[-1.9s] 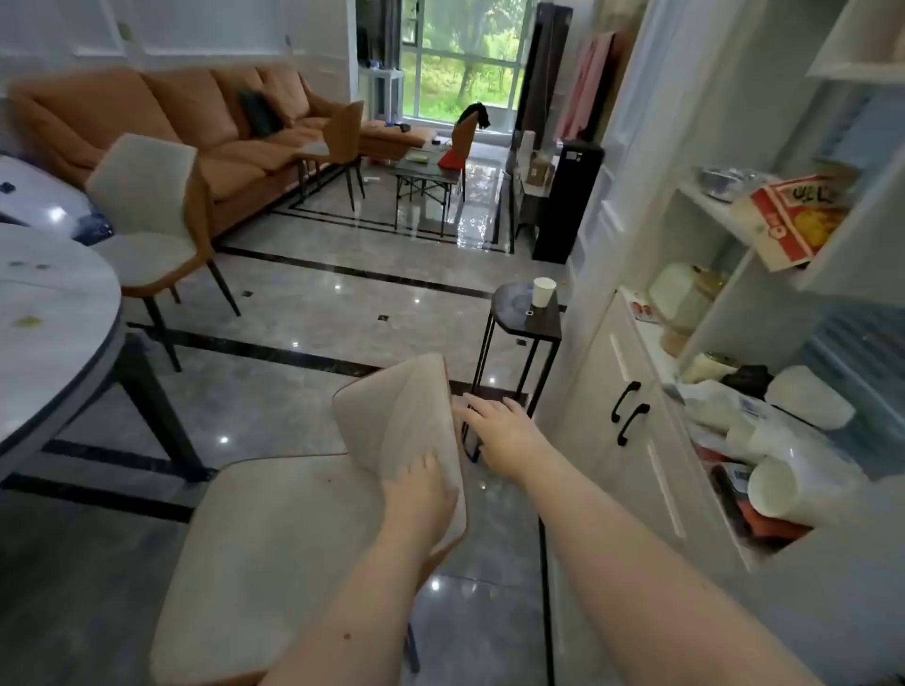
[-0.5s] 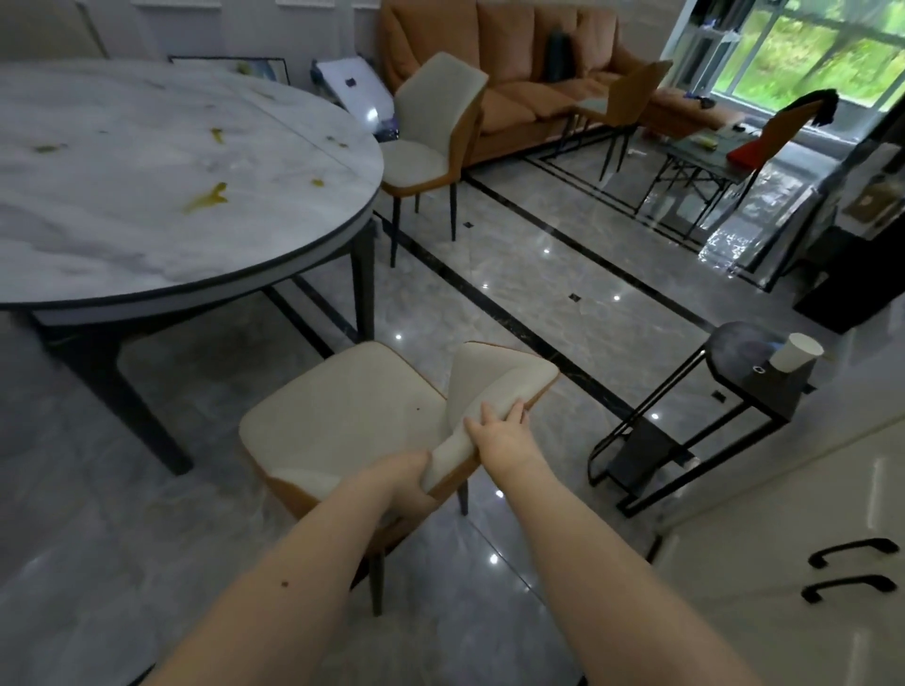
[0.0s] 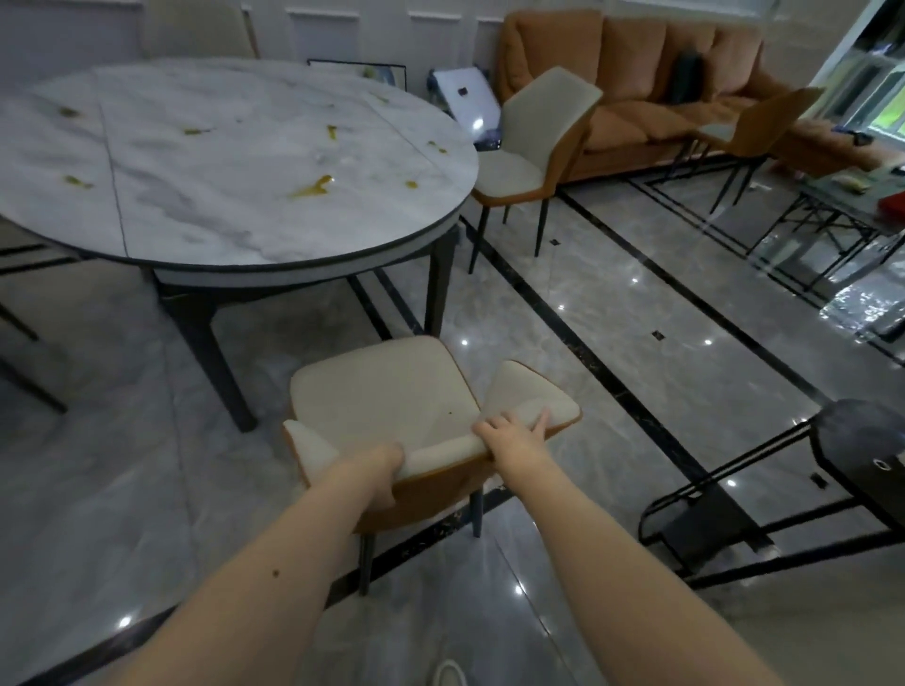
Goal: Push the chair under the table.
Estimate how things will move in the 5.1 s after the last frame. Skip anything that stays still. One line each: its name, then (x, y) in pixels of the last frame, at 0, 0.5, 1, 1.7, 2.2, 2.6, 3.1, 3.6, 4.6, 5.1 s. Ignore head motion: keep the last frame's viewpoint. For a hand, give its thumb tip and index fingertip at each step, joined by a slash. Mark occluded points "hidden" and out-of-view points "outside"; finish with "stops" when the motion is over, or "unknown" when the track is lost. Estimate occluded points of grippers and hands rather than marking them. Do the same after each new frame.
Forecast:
beige and orange dining chair: (417, 436) (411, 420) (389, 375) (382, 320) (382, 304) (378, 293) (369, 285) (372, 289) (376, 303) (384, 296)
left hand: (394, 497)/(399, 460) (372, 459)/(368, 437) (349, 407)/(348, 389) (358, 339)/(357, 329) (347, 323)/(346, 310) (340, 307)/(340, 294) (330, 296)/(331, 283) (333, 300)/(333, 291) (338, 319)/(338, 306) (389, 305)/(372, 293)
right hand: (504, 458)/(476, 426) (480, 429)/(451, 401) (449, 375)/(427, 356) (446, 316)/(428, 298) (434, 301)/(413, 281) (424, 289)/(406, 270) (414, 278)/(398, 261) (417, 280)/(402, 267) (424, 293)/(410, 280) (426, 289)/(416, 277)

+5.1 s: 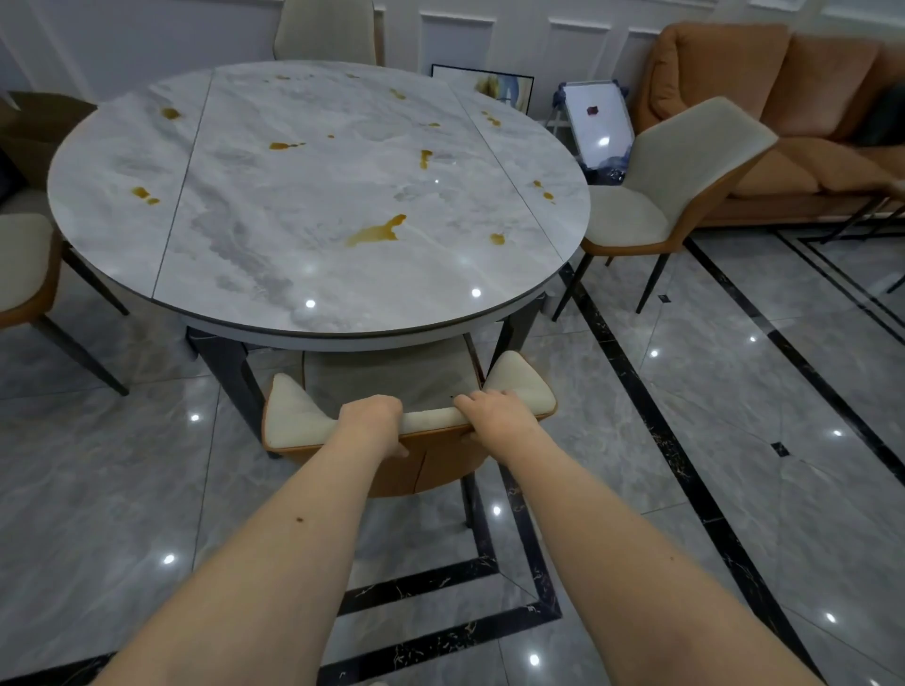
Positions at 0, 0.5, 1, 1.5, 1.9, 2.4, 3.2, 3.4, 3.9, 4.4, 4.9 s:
beige and orange dining chair: (407, 429) (580, 285) stops
left hand: (409, 448)/(394, 418) (584, 374)/(566, 360) (734, 313)/(714, 298) (784, 213)/(769, 210) (819, 173)/(807, 171) (813, 118)/(801, 115) (744, 99)/(730, 103) (741, 105)/(727, 110) (734, 120)/(721, 126) (748, 119)/(741, 135) (749, 137)/(742, 134)
right hand: (466, 429)/(458, 403) (635, 369)/(625, 341) (785, 318)/(772, 300) (835, 217)/(829, 210) (865, 173)/(858, 164) (837, 122)/(830, 115) (760, 91)/(744, 88) (756, 97)/(738, 93) (749, 115)/(726, 115) (751, 113)/(734, 116) (730, 122)/(724, 123)

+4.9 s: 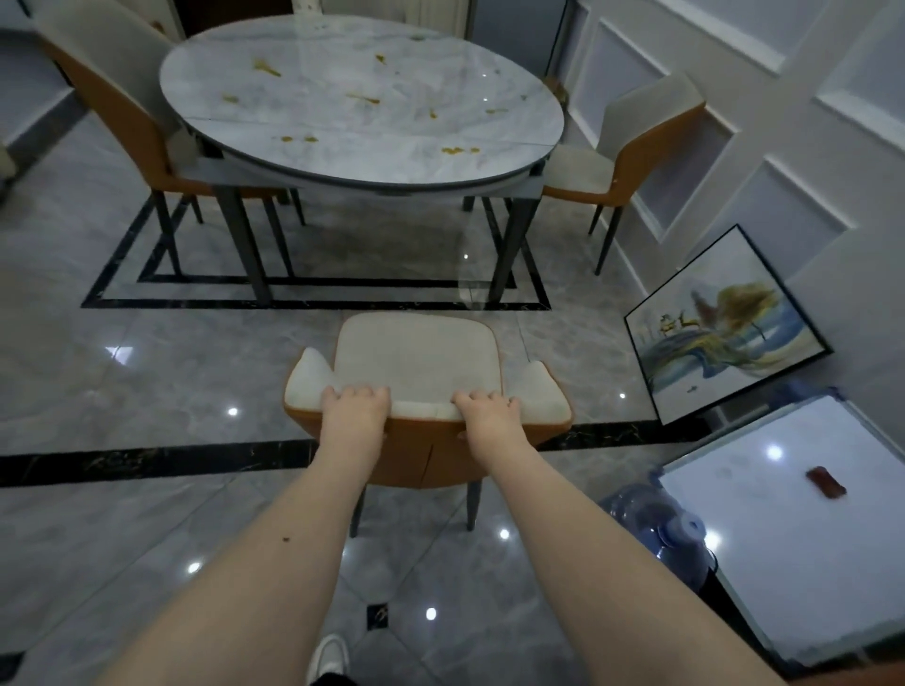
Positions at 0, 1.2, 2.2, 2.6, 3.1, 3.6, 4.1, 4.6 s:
beige and orange dining chair: (421, 407) (408, 311) (391, 267) (394, 262) (382, 254) (383, 293) (383, 293) hidden
left hand: (380, 422)/(381, 390) (359, 265)/(363, 251) (356, 206)/(356, 189) (366, 204)/(365, 187) (435, 197)/(439, 182) (562, 187)/(565, 172) (634, 151)/(630, 141) (672, 103)/(667, 97)
right hand: (473, 430)/(456, 398) (435, 272)/(423, 260) (419, 215)/(408, 200) (432, 208)/(425, 190) (478, 197)/(484, 180) (608, 185)/(610, 168) (663, 149)/(667, 137) (691, 104)/(695, 96)

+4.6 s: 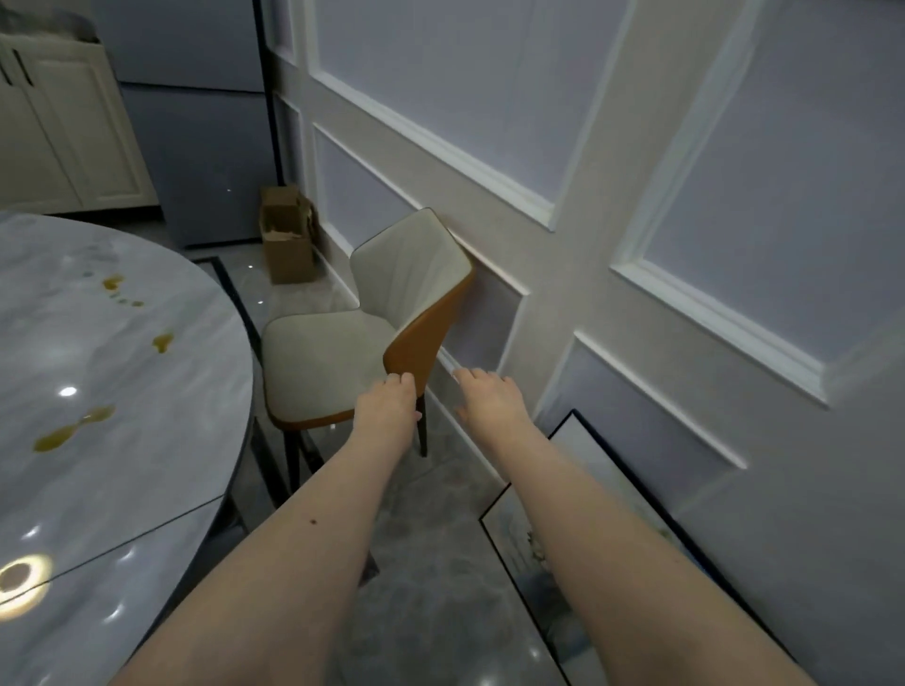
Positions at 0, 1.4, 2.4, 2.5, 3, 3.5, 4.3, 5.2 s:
beige and orange dining chair: (371, 325) (396, 288) (398, 300) (394, 301) (364, 317) (347, 315) (347, 305) (339, 297)
left hand: (420, 405)/(406, 387) (469, 268)/(445, 262) (448, 301)/(435, 296) (443, 307)/(429, 300) (392, 332)/(383, 326) (395, 330)/(368, 324) (403, 288)/(373, 299) (382, 283)/(366, 289)
right hand: (456, 400)/(457, 370) (458, 245)/(449, 239) (452, 272)/(435, 270) (449, 275)/(432, 272) (414, 296)/(395, 297) (392, 297)/(372, 295) (386, 277)/(369, 279) (367, 262)/(354, 272)

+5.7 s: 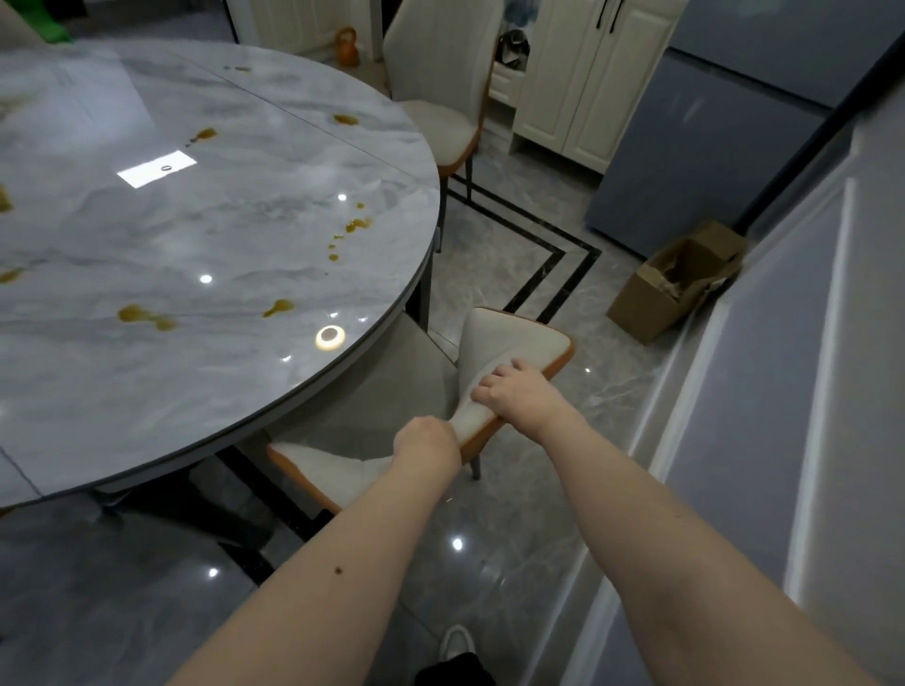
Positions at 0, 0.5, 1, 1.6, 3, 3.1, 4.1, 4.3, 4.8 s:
beige and orange dining chair: (421, 410) (416, 411) (457, 244) stops
left hand: (450, 454)/(436, 434) (485, 459)/(451, 429) (542, 305)/(522, 308) (633, 189)/(619, 199) outside/(548, 5) outside outside/(464, 4) outside/(459, 10) outside/(465, 9)
right hand: (499, 407)/(474, 393) (506, 415)/(478, 390) (590, 306)/(563, 283) (673, 189)/(653, 163) outside outside outside outside outside

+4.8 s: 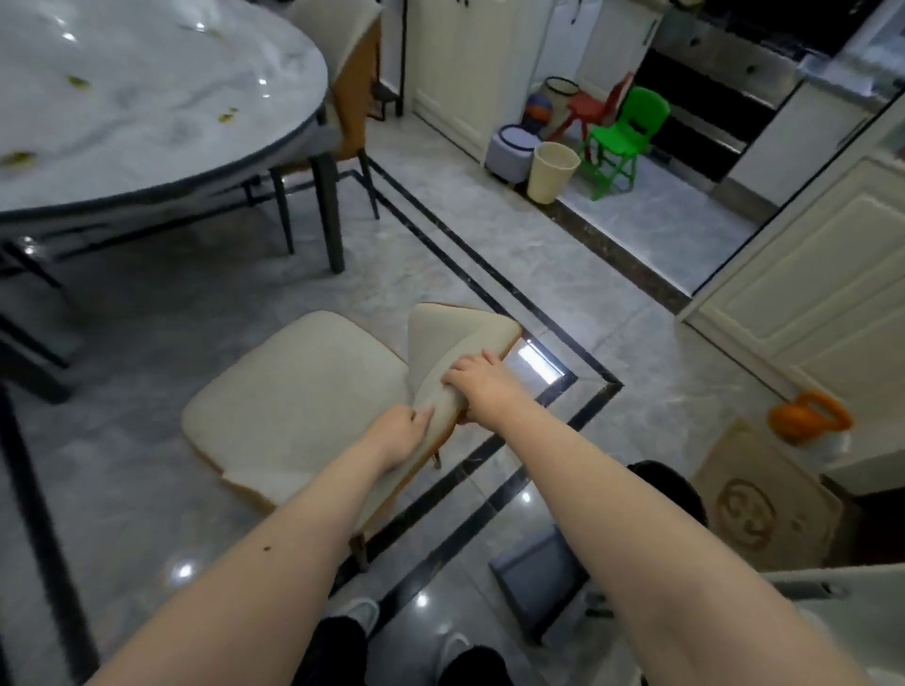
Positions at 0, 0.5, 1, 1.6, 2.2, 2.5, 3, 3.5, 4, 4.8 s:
beige and orange dining chair: (361, 417) (361, 415) (342, 391) (286, 332) (231, 288) (222, 282) (224, 272) (229, 275) stops
left hand: (430, 402)/(419, 428) (423, 453)/(400, 435) (393, 406)/(377, 384) (272, 306)/(258, 291) (179, 231)/(173, 212) (153, 212)/(146, 195) (150, 207)/(141, 192) (143, 210)/(142, 200) (163, 230)/(161, 216) (150, 229)/(151, 198)
right hand: (455, 411)/(439, 374) (455, 398)/(429, 384) (427, 355)/(402, 345) (323, 278)/(302, 268) (230, 216)/(214, 202) (207, 199)/(189, 182) (212, 190)/(204, 172) (217, 185)/(212, 178) (234, 198)/(227, 191) (231, 194)/(217, 182)

